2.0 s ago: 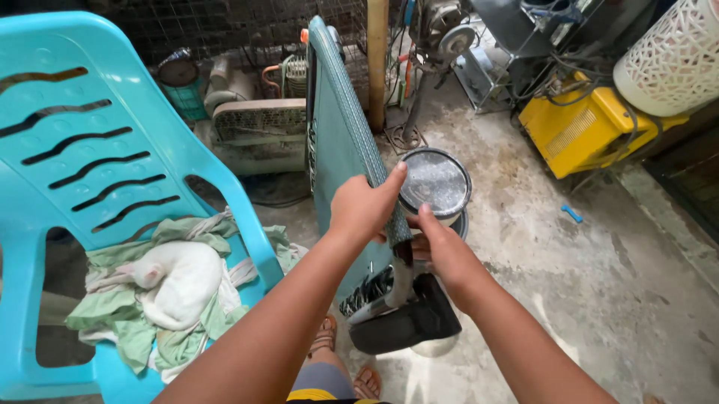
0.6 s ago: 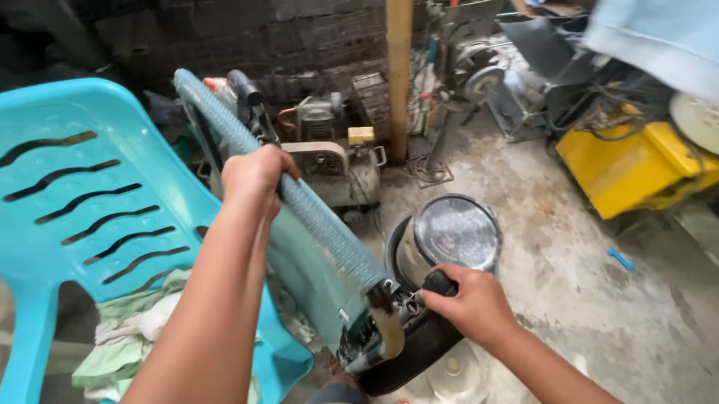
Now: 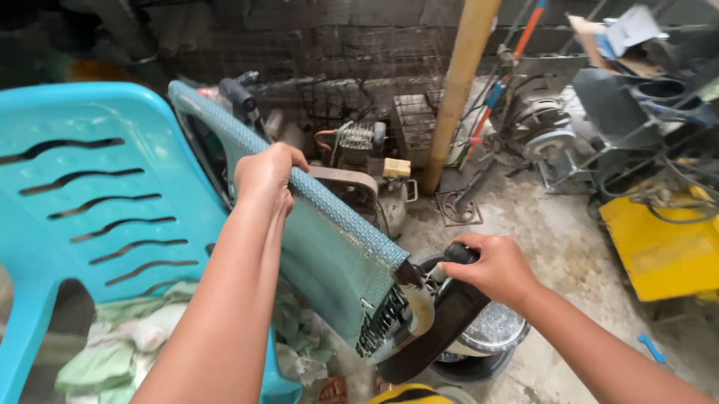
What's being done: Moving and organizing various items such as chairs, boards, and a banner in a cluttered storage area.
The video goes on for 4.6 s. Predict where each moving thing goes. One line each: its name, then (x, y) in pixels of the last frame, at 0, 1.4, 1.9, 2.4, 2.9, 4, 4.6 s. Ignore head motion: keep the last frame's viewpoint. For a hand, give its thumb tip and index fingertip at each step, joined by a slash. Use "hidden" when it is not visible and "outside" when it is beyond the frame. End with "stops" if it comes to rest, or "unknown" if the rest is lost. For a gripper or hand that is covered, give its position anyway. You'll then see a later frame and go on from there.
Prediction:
folded teal mesh lounge chair: (326, 247) (340, 212) (343, 199) (319, 188) (309, 184) (273, 136) (276, 123)
left hand: (303, 153)/(292, 158) (372, 124)/(346, 120) (360, 113)/(335, 117) (304, 92)/(296, 103) (286, 74)/(279, 83) (251, 28)/(246, 44) (266, 32)/(265, 44)
right hand: (447, 266)/(456, 249) (440, 223)/(448, 216) (439, 215)/(450, 211) (419, 195)/(429, 192) (406, 165)/(417, 161) (374, 87)/(395, 74) (359, 119)/(404, 76)

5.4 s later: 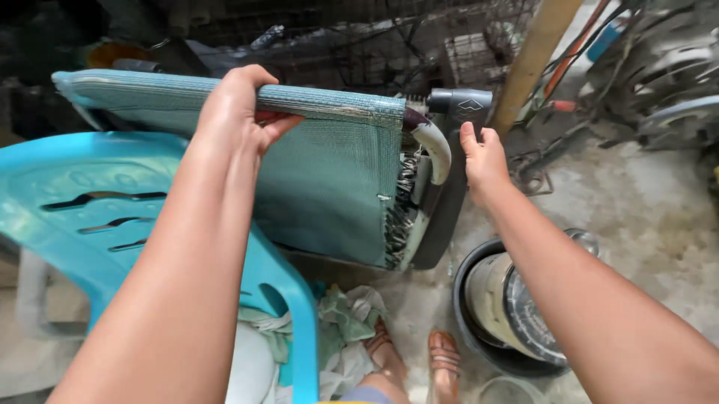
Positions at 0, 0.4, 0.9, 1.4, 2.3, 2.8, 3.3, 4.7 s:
folded teal mesh lounge chair: (309, 168) (327, 184) (345, 173) stops
green plastic strap: hidden hidden hidden hidden hidden hidden (396, 6) (483, 266)
left hand: (280, 76)/(283, 84) (312, 77)/(317, 93) (327, 75)/(312, 78) (377, 37)/(370, 39) (359, 89)/(350, 98) (371, 93)/(357, 105) outside (422, 335)/(411, 319)
right hand: (473, 124)/(471, 134) (485, 113)/(485, 114) (499, 157)/(509, 146) (442, 44)/(437, 47) (373, 120)/(363, 115) (381, 99)/(381, 101) outside (506, 261)/(491, 274)

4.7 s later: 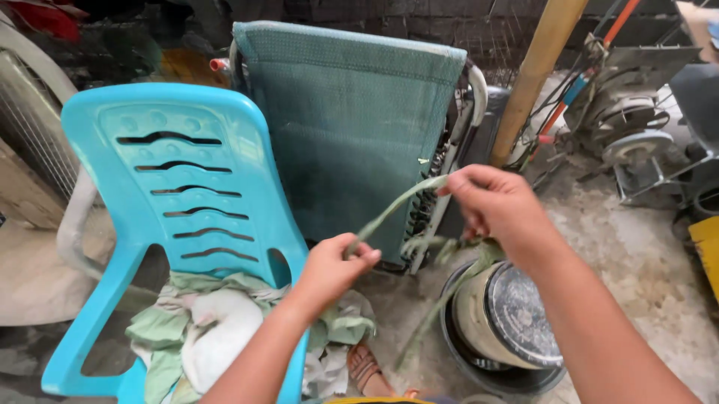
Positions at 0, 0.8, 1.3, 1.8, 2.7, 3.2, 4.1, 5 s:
green plastic strap: (433, 208) outside outside outside outside outside outside outside
left hand: (380, 261)/(374, 254) outside outside outside outside outside outside outside
right hand: (446, 198)/(436, 212) outside/(395, 403) outside outside outside outside outside outside

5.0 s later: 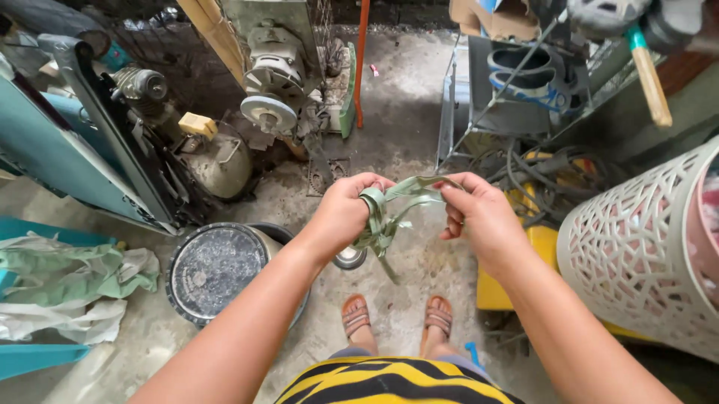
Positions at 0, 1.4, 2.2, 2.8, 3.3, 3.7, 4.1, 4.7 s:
green plastic strap: (391, 211) (516, 164) outside outside outside outside outside outside
left hand: (382, 181)/(394, 189) (557, 104)/(540, 67) (698, 143)/(667, 157) outside outside outside outside outside
right hand: (442, 186)/(434, 190) (551, 132)/(551, 120) outside outside outside outside outside outside

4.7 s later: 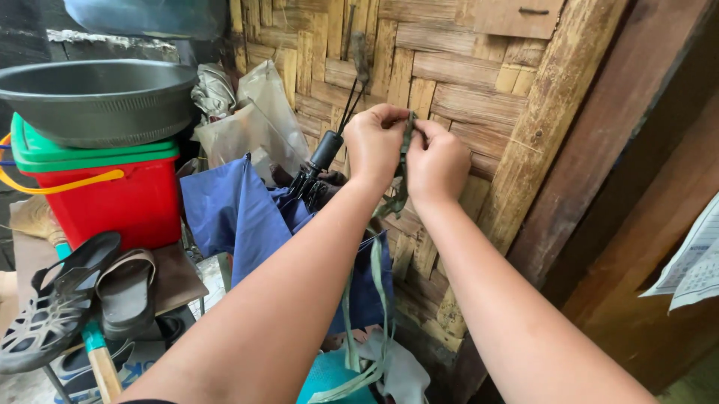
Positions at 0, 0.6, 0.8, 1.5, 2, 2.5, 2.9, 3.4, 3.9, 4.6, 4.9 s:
green plastic strap: (388, 219) (384, 218) (389, 208) (382, 234) (370, 273) (364, 263) (405, 209) hidden hidden hidden hidden
left hand: (404, 120)/(403, 114) (419, 126)/(415, 122) (425, 120)/(420, 121) (410, 138)/(414, 125) (402, 136)/(407, 128) (375, 155)/(380, 141) (273, 241)/(276, 219) outside outside outside outside
right hand: (418, 130)/(420, 121) (429, 128)/(426, 158) (428, 133)/(429, 148) (424, 152)/(429, 131) (417, 136)/(424, 147) (393, 151)/(402, 161) (301, 227)/(308, 199) outside outside outside outside

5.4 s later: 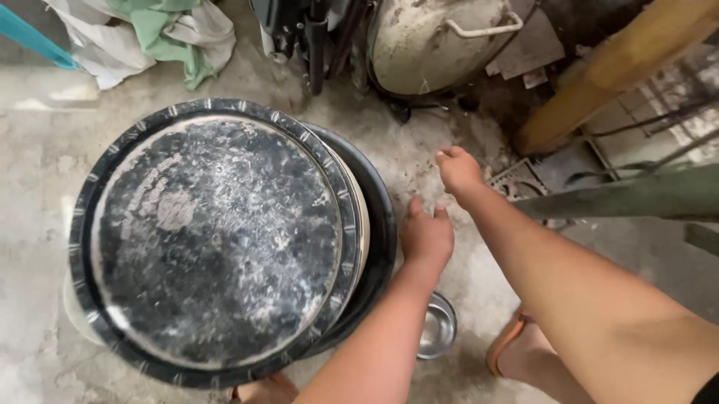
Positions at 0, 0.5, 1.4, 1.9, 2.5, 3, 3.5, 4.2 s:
bent wire with black plastic piece: (404, 112) (404, 112) (403, 146) (422, 220) hidden hidden hidden hidden
left hand: (437, 204)/(411, 196) (438, 202)/(413, 193) (439, 221)/(429, 216) (448, 282)/(428, 267) (499, 363)/(478, 367) outside outside outside
right hand: (436, 155)/(439, 152) (443, 161)/(446, 150) (448, 160)/(450, 160) (468, 236)/(468, 231) outside unknown

